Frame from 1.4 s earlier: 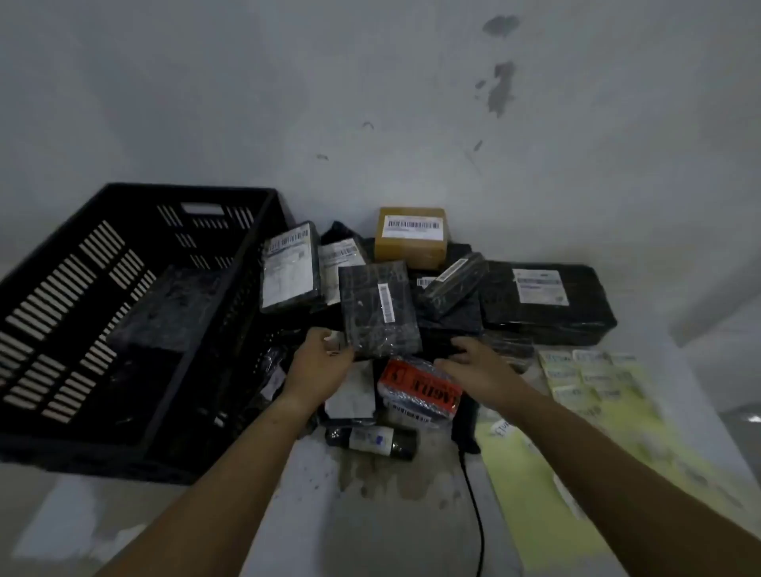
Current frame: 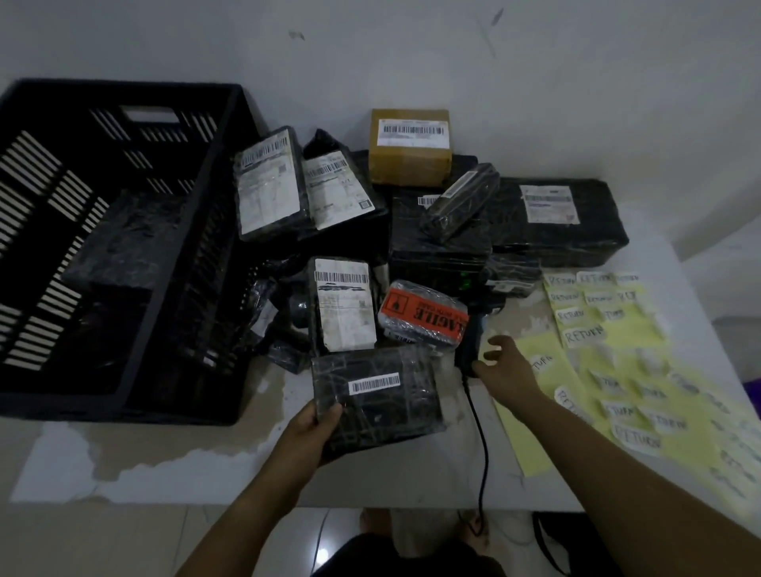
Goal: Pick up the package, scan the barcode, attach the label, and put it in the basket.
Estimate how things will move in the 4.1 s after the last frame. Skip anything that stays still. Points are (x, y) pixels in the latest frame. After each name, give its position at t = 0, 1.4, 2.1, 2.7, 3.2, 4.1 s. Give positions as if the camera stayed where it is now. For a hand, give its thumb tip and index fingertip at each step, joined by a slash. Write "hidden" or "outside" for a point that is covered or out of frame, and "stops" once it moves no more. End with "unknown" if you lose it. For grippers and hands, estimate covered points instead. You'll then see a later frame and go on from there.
flat black wrapped package: (377, 399) (394, 358) (392, 354) (388, 348) (389, 346) (350, 362)
black barcode scanner: (474, 333) (467, 429) (460, 458) (455, 450) (456, 447) (442, 403)
left hand: (338, 403)/(352, 393) (331, 356)/(362, 361) (331, 354)/(351, 362) (327, 348)/(350, 359) (325, 347)/(356, 352) (289, 366)/(323, 368)
right hand: (469, 360)/(488, 341) (465, 423)/(435, 444) (467, 493)/(437, 466) (460, 481)/(433, 457) (463, 479)/(436, 459) (437, 433)/(451, 408)

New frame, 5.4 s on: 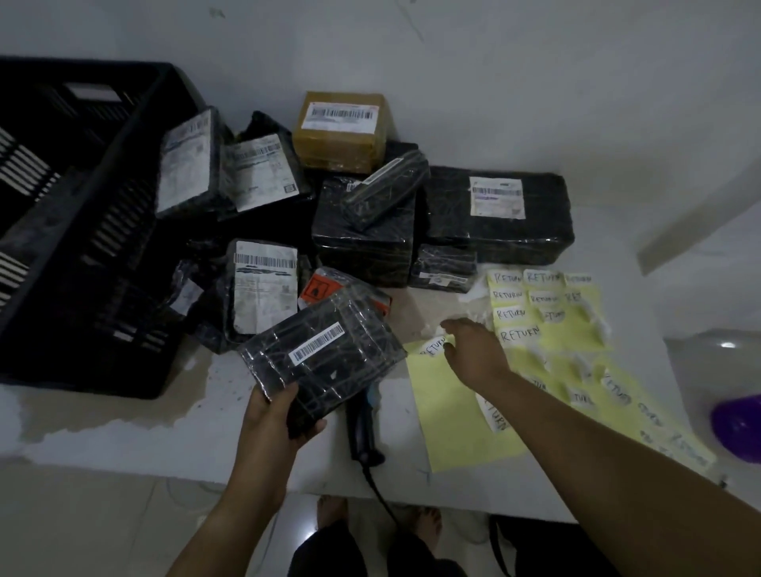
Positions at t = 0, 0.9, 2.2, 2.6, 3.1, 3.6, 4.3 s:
flat black wrapped package: (323, 355) (365, 345) (398, 355) (406, 342) (409, 344) (401, 345) (147, 259)
white RETURN label: (435, 346) (429, 356) (390, 382) (400, 369) (405, 368) (397, 371) (93, 267)
left hand: (295, 378)/(296, 361) (331, 367)/(327, 350) (376, 371)/(356, 343) (373, 344)/(358, 312) (380, 356)/(360, 314) (355, 348)/(351, 321) outside
right hand: (450, 342)/(442, 323) (447, 357)/(452, 364) (408, 367)/(471, 307) (426, 345)/(454, 319) (432, 354)/(459, 328) (431, 344)/(449, 327) (196, 266)/(201, 237)

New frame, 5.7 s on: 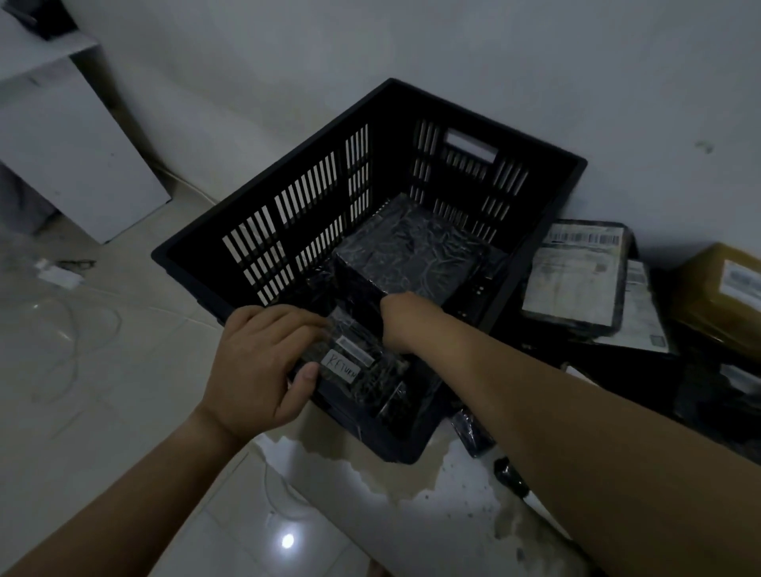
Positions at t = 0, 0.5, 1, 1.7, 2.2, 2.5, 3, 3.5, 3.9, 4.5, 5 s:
flat black wrapped package: (359, 359) (372, 371) (372, 371) (372, 371) (372, 371) (372, 371) (372, 371) (372, 371) hidden hidden hidden
grey package with red fragile tape: (688, 509) (688, 509) (688, 509) (705, 523) outside outside (647, 543) (683, 559) outside outside outside
white RETURN label: (340, 365) (353, 375) (353, 375) hidden hidden hidden hidden hidden hidden hidden hidden
left hand: (319, 346)/(319, 339) (321, 347)/(310, 357) (620, 545)/(631, 522) (650, 517)/(691, 483) (705, 547)/(674, 519) (677, 572)/(621, 509) (617, 544)/(586, 493) (653, 558)/(615, 508) outside/(715, 551) outside/(714, 538) outside/(704, 533)
right hand: (396, 332)/(395, 333) (477, 447)/(460, 382) (648, 568)/(655, 505) (672, 560)/(708, 503) outside outside outside outside outside unknown

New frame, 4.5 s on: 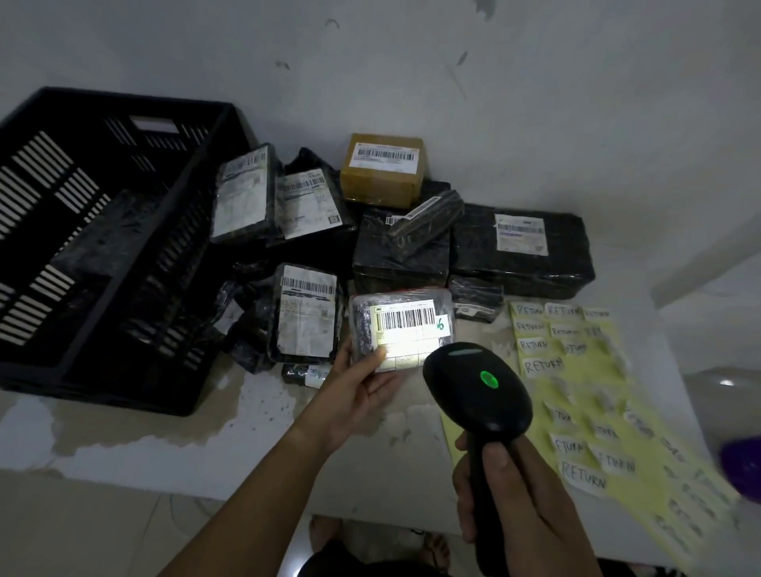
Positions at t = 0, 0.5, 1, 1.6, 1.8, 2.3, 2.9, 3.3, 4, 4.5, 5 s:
grey package with red fragile tape: (402, 328) (396, 328) (391, 327) (340, 319) (349, 333) (383, 352) (423, 344) (432, 339) (456, 343) (476, 358) (483, 357)
black barcode scanner: (482, 419) (469, 416) (458, 403) (386, 413) (385, 419) (409, 464) stops
white RETURN label: (494, 389) (494, 389) (494, 389) (494, 389) (494, 389) (494, 389) (494, 389) (497, 386) (503, 358) (499, 373) (492, 371)
left hand: (386, 354)/(382, 331) (382, 355)/(379, 332) (376, 352)/(372, 329) (323, 347)/(328, 331) (330, 359)/(336, 344) (365, 375)/(370, 358) (417, 371)/(411, 353) (428, 365)/(417, 347) (457, 367)/(435, 358) (473, 377)/(454, 366) (460, 370)/(437, 348)
right hand: (508, 464)/(452, 450) (493, 462)/(440, 449) (451, 410)/(430, 395) (376, 449)/(394, 424) (375, 455)/(396, 428) (432, 437)/(450, 414) (507, 391)/(507, 374) (509, 380)/(511, 382) (498, 359)/(515, 369) (497, 370)/(511, 376) (505, 359)/(541, 320)

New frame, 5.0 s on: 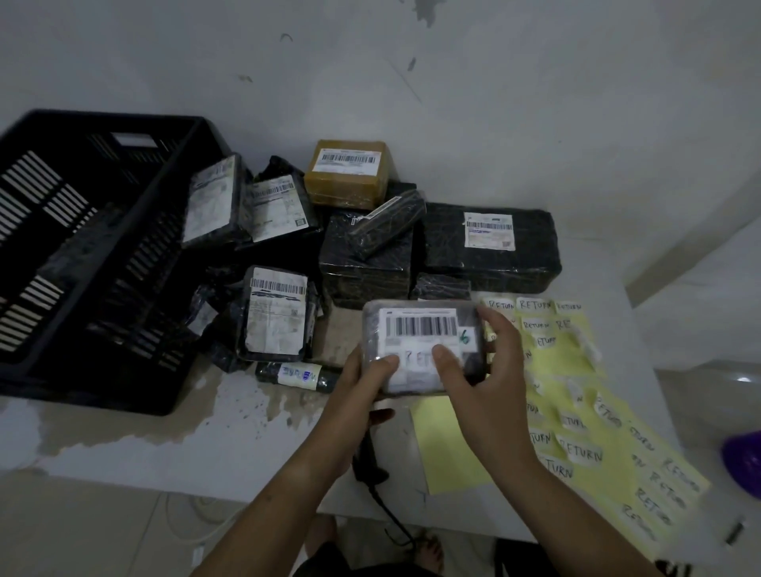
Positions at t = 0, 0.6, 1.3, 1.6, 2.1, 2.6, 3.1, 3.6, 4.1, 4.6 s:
grey package with red fragile tape: (422, 345) (419, 342) (398, 332) (368, 320) (171, 265) outside (20, 315) (46, 323) (17, 318) (27, 321)
white RETURN label: (428, 357) (422, 358) (398, 348) (368, 329) (155, 259) outside (12, 317) (43, 323) (11, 320) (23, 315)
left hand: (396, 357)/(388, 340) (409, 353)/(395, 330) (372, 336)/(379, 322) (284, 347)/(289, 315) outside outside outside outside outside (9, 319)/(11, 286)
right hand: (439, 346)/(473, 306) (433, 341)/(466, 294) (416, 331)/(432, 286) (384, 313)/(404, 276) (132, 242)/(177, 226) outside outside (33, 295)/(28, 287) (17, 314)/(19, 304) (112, 279)/(96, 237)

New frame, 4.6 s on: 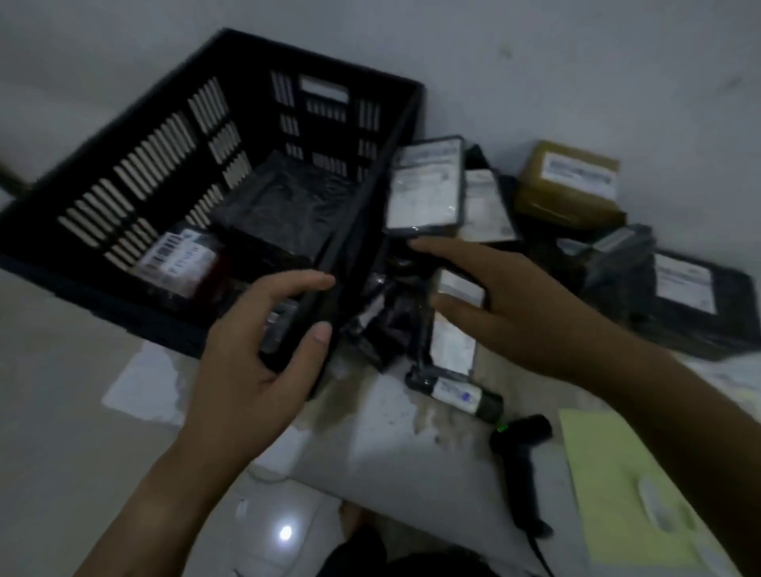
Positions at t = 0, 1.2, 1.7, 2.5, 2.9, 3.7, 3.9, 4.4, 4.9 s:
small narrow black package: (454, 394) (454, 395) (439, 409) (499, 396) (480, 388) (510, 414) (520, 400) (508, 380) (512, 380)
black barcode scanner: (518, 466) (518, 466) (518, 466) (518, 466) (522, 462) (655, 432) (663, 431) (676, 523) (690, 543)
left hand: (326, 322)/(331, 280) (421, 399)/(424, 377) (423, 407)/(419, 392) (508, 435)/(502, 398) (499, 435)/(474, 401) (512, 412)/(516, 423) (495, 385)/(502, 388) (468, 371)/(489, 370) (470, 372)/(488, 369)
right hand: (427, 293)/(407, 233) (507, 407)/(504, 373) (482, 421)/(478, 394) (518, 453)/(521, 451) (507, 487)/(529, 457) (594, 422)/(598, 417) (602, 419)/(609, 415) (647, 531)/(601, 528) (655, 546)/(607, 554)

